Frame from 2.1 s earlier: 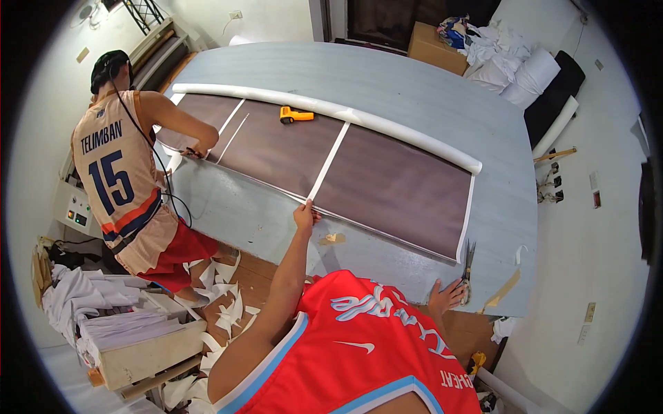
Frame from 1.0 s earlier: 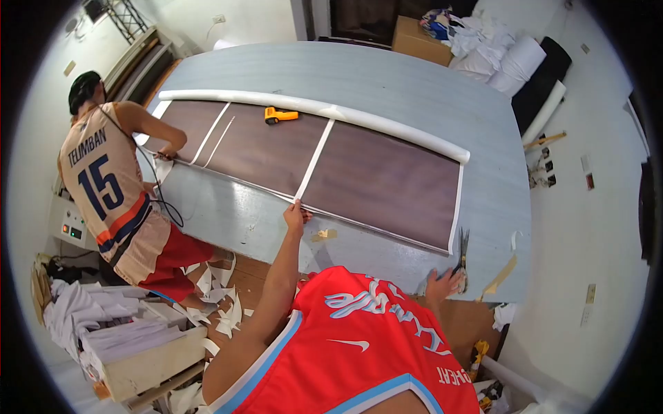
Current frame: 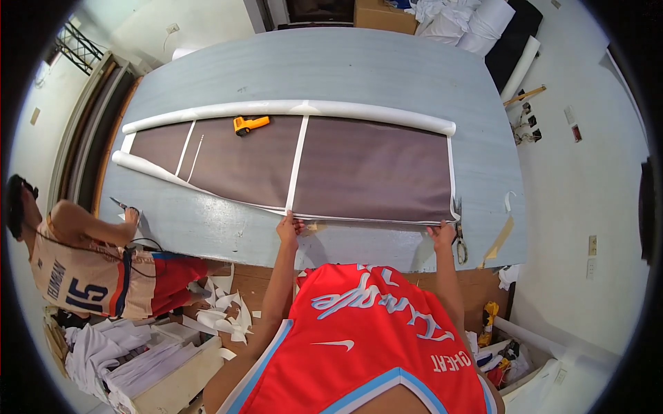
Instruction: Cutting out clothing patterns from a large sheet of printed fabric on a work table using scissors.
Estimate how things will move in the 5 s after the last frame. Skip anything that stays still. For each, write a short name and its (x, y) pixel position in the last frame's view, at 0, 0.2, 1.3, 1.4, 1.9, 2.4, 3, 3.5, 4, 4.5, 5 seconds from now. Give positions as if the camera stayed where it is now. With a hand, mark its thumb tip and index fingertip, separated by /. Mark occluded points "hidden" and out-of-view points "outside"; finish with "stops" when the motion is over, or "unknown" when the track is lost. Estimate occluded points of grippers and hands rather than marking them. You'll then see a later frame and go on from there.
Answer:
large printed pattern sheet with rolled end: (296, 166) (299, 165) (306, 172) (308, 173) (306, 174) (308, 179) (306, 179) (308, 174) (303, 156) (304, 136) (306, 118)
orange infrared thermometer gun: (250, 124) (250, 124) (250, 124) (250, 124) (250, 124) (250, 124) (250, 124) (259, 121) (262, 99) (263, 79) (264, 64)
left hand: (288, 209)/(295, 216) (290, 210)/(296, 216) (262, 219)/(266, 223) (267, 221)/(270, 227) (259, 219)/(265, 229) (242, 226)/(246, 234) (255, 157)/(245, 146) (257, 138)/(255, 134) (262, 112)/(260, 107) (260, 89)/(256, 85) (261, 70)/(255, 68)
right hand: (442, 219)/(440, 219) (444, 218)/(443, 218) (468, 222)/(475, 213) (450, 222)/(456, 211) (448, 215)/(454, 204) (451, 222)/(456, 208) (382, 209)/(389, 192) (313, 246)/(306, 232) (318, 255)/(305, 240) stops

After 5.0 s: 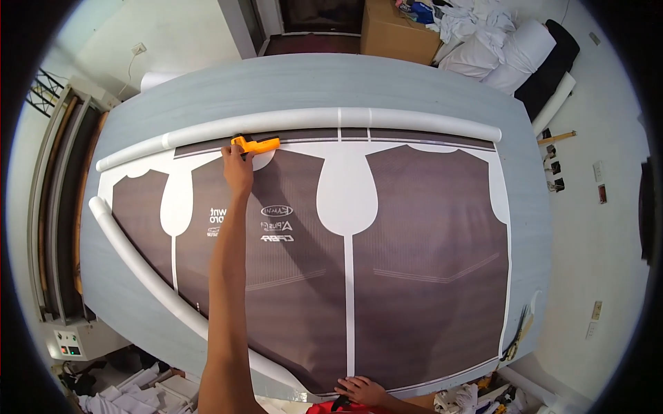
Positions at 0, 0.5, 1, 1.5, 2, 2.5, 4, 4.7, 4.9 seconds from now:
large printed pattern sheet with rolled end: (326, 246) (338, 236) (316, 236) (348, 262) (362, 286) (394, 290) (412, 292) (418, 283) (422, 284)
orange infrared thermometer gun: (255, 146) (266, 124) (262, 115) stops
large black-handled scissors: (517, 337) (517, 337) (517, 337) (517, 337) (517, 337) (511, 335) (490, 379) (495, 359) (494, 351)
left hand: (251, 152)/(241, 150) (258, 146)/(258, 133) (326, 210)/(306, 184) (338, 380)/(340, 374) (372, 380)/(371, 371) (445, 372)/(440, 374) (477, 346)/(474, 353) stops
right hand: (346, 397)/(335, 388) (345, 395)/(335, 387) (348, 395)/(336, 387) (376, 383)/(374, 377) (493, 357)/(504, 352) (495, 344)/(504, 340) (475, 380)/(474, 383) (481, 363)/(479, 368) (480, 357)/(477, 362)

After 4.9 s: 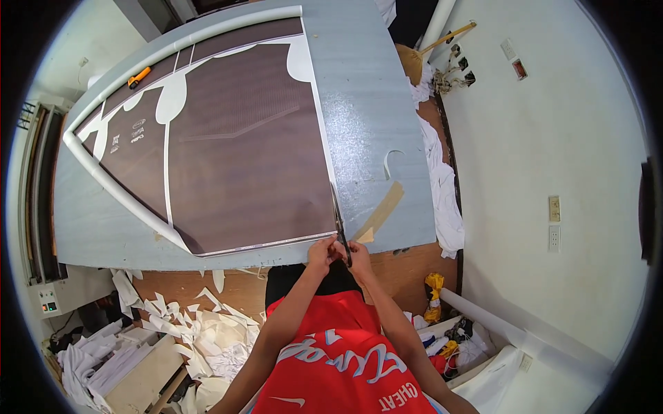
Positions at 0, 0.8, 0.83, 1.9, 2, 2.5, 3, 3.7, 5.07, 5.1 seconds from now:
large printed pattern sheet with rolled end: (203, 139) (201, 139) (203, 138) (200, 133) (205, 130) (204, 131) (202, 134) (203, 130) (205, 124) (204, 125)
large black-handled scissors: (340, 227) (335, 206) (336, 206) (329, 176) (332, 173) (333, 174) (330, 174) (329, 164) (325, 133) (323, 131)
right hand: (336, 244)/(340, 253) (329, 222)/(339, 233) (329, 223)/(339, 233) (326, 191)/(338, 206) (327, 189)/(338, 206) (326, 190)/(338, 203) (325, 191)/(339, 206) (324, 182)/(337, 197) (318, 148)/(331, 164) (317, 146)/(330, 162)

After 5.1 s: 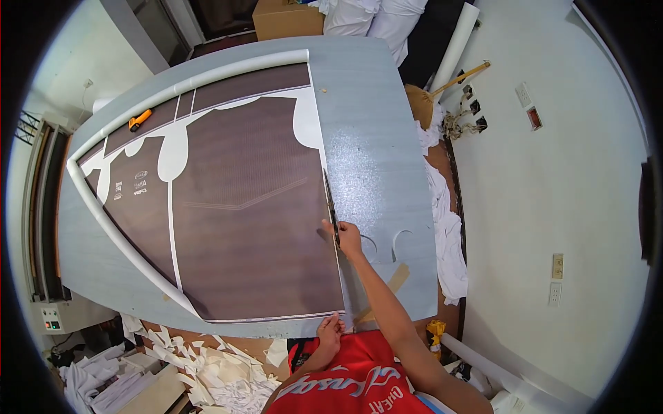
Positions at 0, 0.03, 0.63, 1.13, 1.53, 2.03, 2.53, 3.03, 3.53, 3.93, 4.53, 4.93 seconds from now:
large black-handled scissors: (333, 214) (331, 212) (329, 201) (334, 180) (332, 167) (324, 162) (316, 154) (313, 144) (312, 140) (313, 141) (306, 134) (302, 127)
left hand: (335, 313)/(335, 318) (334, 313)/(335, 317) (335, 314)/(335, 319) (335, 315)/(337, 319) (336, 317)/(338, 322) (337, 319)/(340, 323) (337, 320)/(339, 324) (339, 321)/(341, 323) (339, 322)/(340, 323) (339, 323)/(343, 324) (342, 328)/(345, 328) (338, 327)/(342, 329)
right hand: (325, 223)/(338, 238) (324, 220)/(337, 236) (320, 210)/(333, 226) (328, 191)/(343, 203) (328, 177)/(341, 187) (320, 169)/(332, 182) (312, 161)/(325, 173) (305, 148)/(317, 160) (307, 147)/(318, 159) (306, 148)/(318, 160) (299, 138)/(310, 151) (299, 131)/(311, 144)

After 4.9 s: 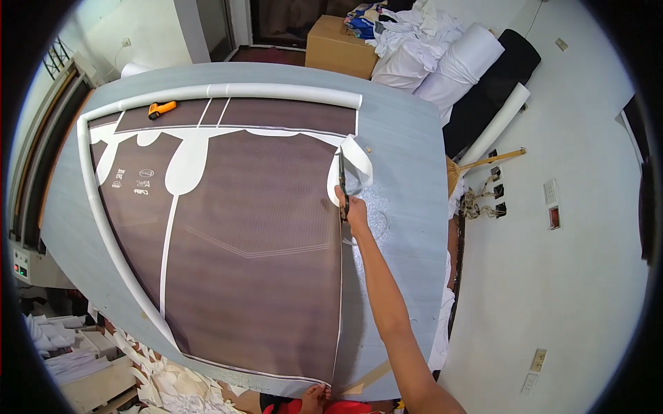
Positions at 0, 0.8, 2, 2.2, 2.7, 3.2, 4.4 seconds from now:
large black-handled scissors: (343, 186) (362, 266) outside outside outside outside (370, 263)
left hand: (319, 386)/(322, 389) (322, 381)/(328, 383) outside outside outside outside (282, 388)/(276, 373)
right hand: (339, 190)/(347, 208) (364, 276)/(360, 290) outside outside outside outside (357, 274)/(366, 286)

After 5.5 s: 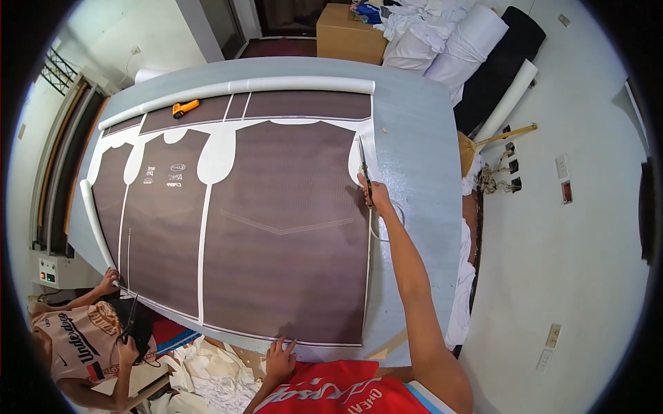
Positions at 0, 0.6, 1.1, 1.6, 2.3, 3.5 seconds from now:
large black-handled scissors: (366, 174) (363, 175) (364, 167) (363, 161) (348, 350) outside
left hand: (296, 356)/(295, 341) (295, 355)/(295, 342) (294, 355)/(296, 342) (294, 352)/(296, 339) (296, 361)/(286, 353) outside
right hand: (360, 176)/(366, 191) (355, 178)/(364, 193) (351, 174)/(359, 188) (351, 165)/(361, 181) (352, 365)/(365, 359) outside

